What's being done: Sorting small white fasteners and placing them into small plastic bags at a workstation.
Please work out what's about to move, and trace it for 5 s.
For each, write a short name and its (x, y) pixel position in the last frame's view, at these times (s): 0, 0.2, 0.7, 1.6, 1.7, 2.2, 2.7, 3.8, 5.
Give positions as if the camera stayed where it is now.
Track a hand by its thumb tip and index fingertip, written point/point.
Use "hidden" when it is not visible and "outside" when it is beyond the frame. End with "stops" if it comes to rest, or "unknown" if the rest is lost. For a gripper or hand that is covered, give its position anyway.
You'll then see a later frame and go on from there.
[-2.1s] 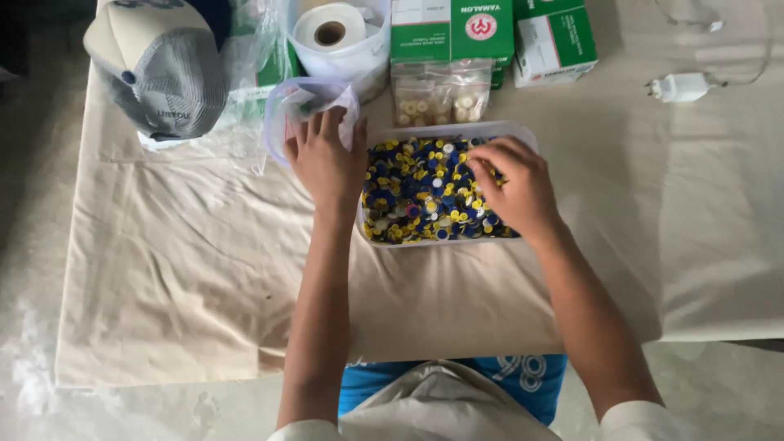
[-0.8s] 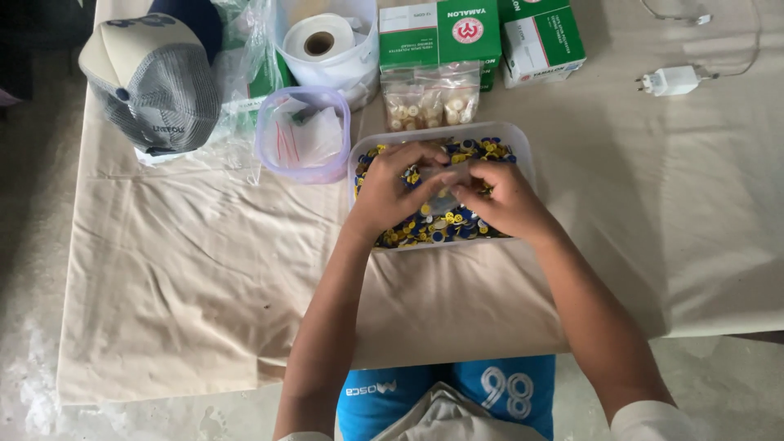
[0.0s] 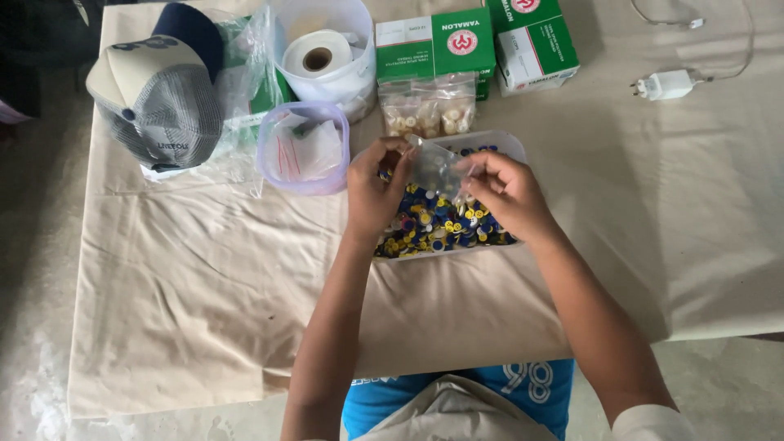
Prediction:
small clear zip bag: (437, 168) (438, 167) (441, 190) (447, 182) (448, 179) (447, 168) (451, 163) (452, 194) hidden
left hand: (414, 150)/(414, 150) (403, 149)/(401, 137) (469, 215)/(452, 168) (466, 206)/(454, 152) (464, 203)/(454, 152) (465, 199)/(447, 193) (448, 183)/(441, 186) (467, 220)/(465, 166) (450, 189)/(445, 189)
right hand: (466, 184)/(459, 170) (468, 179)/(458, 157) (460, 189)/(456, 156) (467, 182)/(461, 154) (468, 183)/(463, 154) (459, 191)/(458, 154) (460, 187)/(461, 154) (475, 192)/(457, 152) (467, 175)/(465, 151)

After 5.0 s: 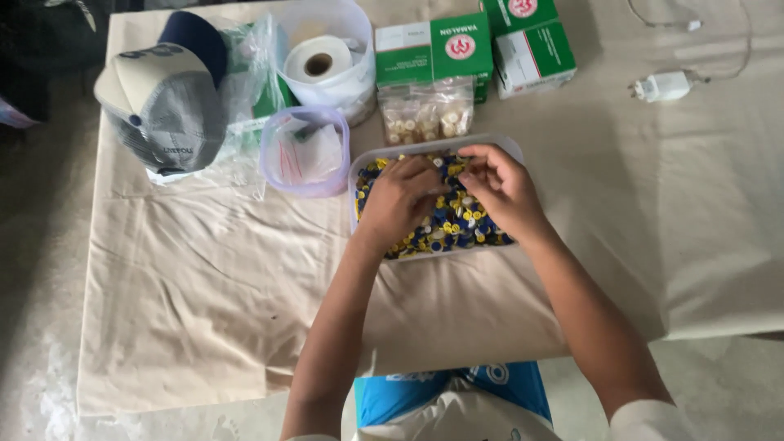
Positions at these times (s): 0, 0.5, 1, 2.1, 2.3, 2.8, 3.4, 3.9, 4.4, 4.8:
small clear zip bag: hidden (438, 190) (443, 178) (438, 180) (442, 169) (426, 187) (432, 193) (428, 188) (423, 178) (420, 180)
left hand: (448, 192)/(442, 192) (450, 194)/(445, 177) (451, 194)/(448, 157) (421, 175)/(427, 178) (425, 176)/(420, 161) (442, 199)/(436, 159) (438, 190)/(440, 187) (443, 191)/(440, 175) (432, 183)/(430, 159) (442, 193)/(421, 147)
right hand: (464, 177)/(462, 154) (450, 189)/(456, 172) (459, 180)/(464, 179) (461, 176)/(458, 181) (469, 171)/(462, 177) (453, 192)/(434, 182) (451, 189)/(437, 193) (447, 192)/(432, 186) (485, 165)/(476, 159) (477, 197)/(470, 194)

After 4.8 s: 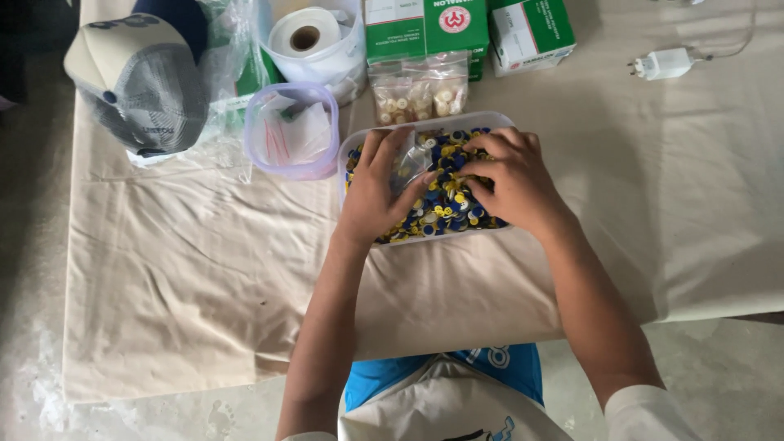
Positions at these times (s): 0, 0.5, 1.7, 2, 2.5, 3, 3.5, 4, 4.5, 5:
small clear zip bag: (412, 159) (412, 156) (424, 174) (423, 174) (421, 170) (391, 137) (376, 125) (367, 118) (367, 118) (372, 122)
small white button: hidden (453, 192) (471, 154) (410, 188) (431, 198) (426, 158) (402, 157) hidden hidden hidden
left hand: (434, 173)/(413, 125) (430, 168)/(414, 123) (444, 186)/(436, 148) (442, 185)/(436, 146) (402, 165)/(410, 127) (411, 164)/(410, 159) (395, 151)/(392, 156) (387, 141)/(383, 161) stops
right hand: (471, 179)/(464, 175) (461, 195)/(456, 198) (477, 154)/(470, 149) (453, 166)/(450, 147) (437, 191)/(430, 163) (452, 169)/(448, 163) (439, 204)/(417, 191) (436, 216)/(463, 234) (465, 186)/(448, 172) (422, 203)/(422, 165)

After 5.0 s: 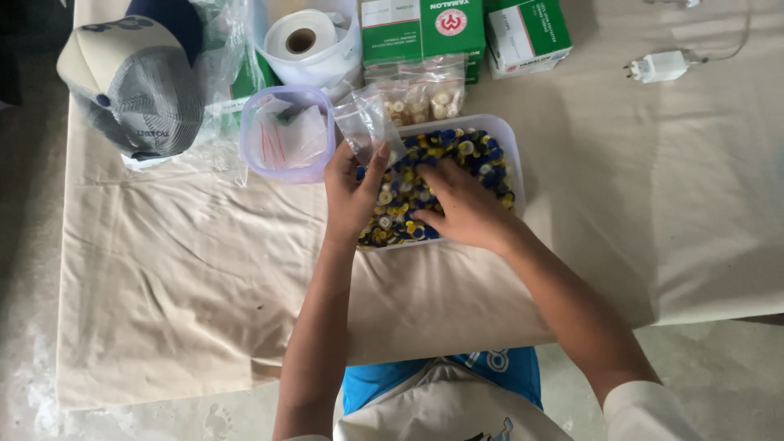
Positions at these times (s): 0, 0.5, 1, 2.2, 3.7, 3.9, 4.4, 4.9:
small clear zip bag: (368, 126) (370, 126) (372, 127) (372, 129) (380, 136) (382, 141) (396, 151) (403, 159)
handful of blue and yellow buttons: hidden (436, 177) (463, 147) (450, 153) hidden hidden hidden hidden
left hand: (380, 143)/(378, 165) (388, 146)/(380, 165) (388, 147)/(381, 161) (391, 146)/(383, 164) (394, 160)/(381, 132) (399, 157)/(384, 131) (401, 162)/(391, 130) (418, 169)/(406, 129)
right hand: (418, 207)/(418, 169) (422, 182)/(411, 169) (459, 150)/(450, 135) (438, 163)/(432, 139) (432, 182)/(415, 165) (430, 185)/(417, 175) (427, 188)/(413, 188) (429, 181)/(418, 182)

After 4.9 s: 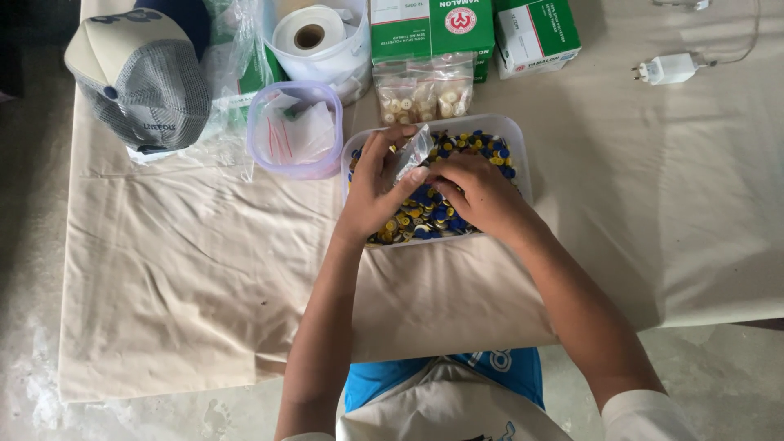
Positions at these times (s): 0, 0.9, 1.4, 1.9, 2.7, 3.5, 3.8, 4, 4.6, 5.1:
small clear zip bag: (412, 154) (411, 172) (419, 170) (431, 175) (421, 165) (434, 161) (415, 164) (419, 164) (423, 154) (383, 140)
pink button: hidden hidden (464, 144) (448, 169) hidden (456, 184) (444, 177) hidden hidden hidden
left hand: (427, 165)/(415, 124) (420, 166)/(407, 156) (429, 171)/(421, 150) (450, 186)/(445, 152) (417, 168)/(423, 143) (445, 190)/(435, 177) (434, 179)/(421, 176) (445, 185)/(425, 167) (439, 176)/(427, 170) (404, 151)/(401, 146)
right hand: (436, 178)/(425, 179) (440, 173)/(426, 170) (473, 145)/(466, 138) (463, 158)/(453, 151) (432, 192)/(450, 128) (437, 190)/(447, 174) (439, 185)/(433, 166) (445, 174)/(440, 169) (440, 179)/(434, 175) (434, 199)/(428, 162)

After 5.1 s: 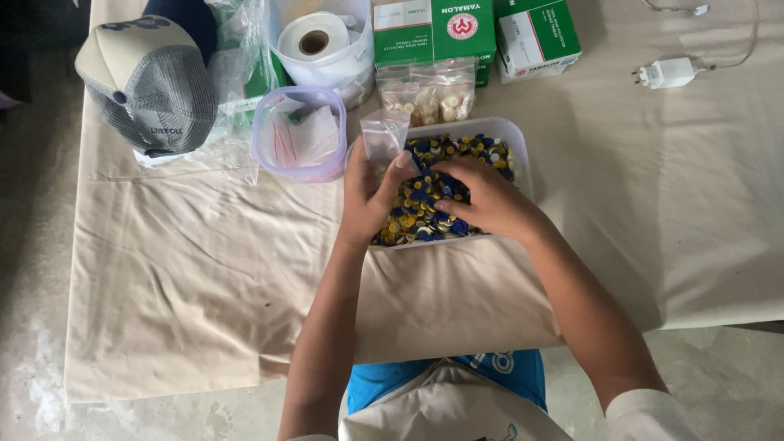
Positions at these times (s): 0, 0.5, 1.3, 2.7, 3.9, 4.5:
small clear zip bag: (386, 142) (370, 154) (369, 133) (379, 134) (360, 131) (357, 130)
left hand: (406, 153)/(403, 148) (386, 156)/(385, 146) (372, 142)/(386, 117) (379, 142)/(396, 123) (362, 142)/(380, 121) (357, 141)/(375, 121)
right hand: (436, 200)/(430, 164) (452, 177)/(442, 168) (443, 180)/(448, 152) (437, 181)/(444, 153) (446, 181)/(455, 179) (421, 160)/(407, 144)

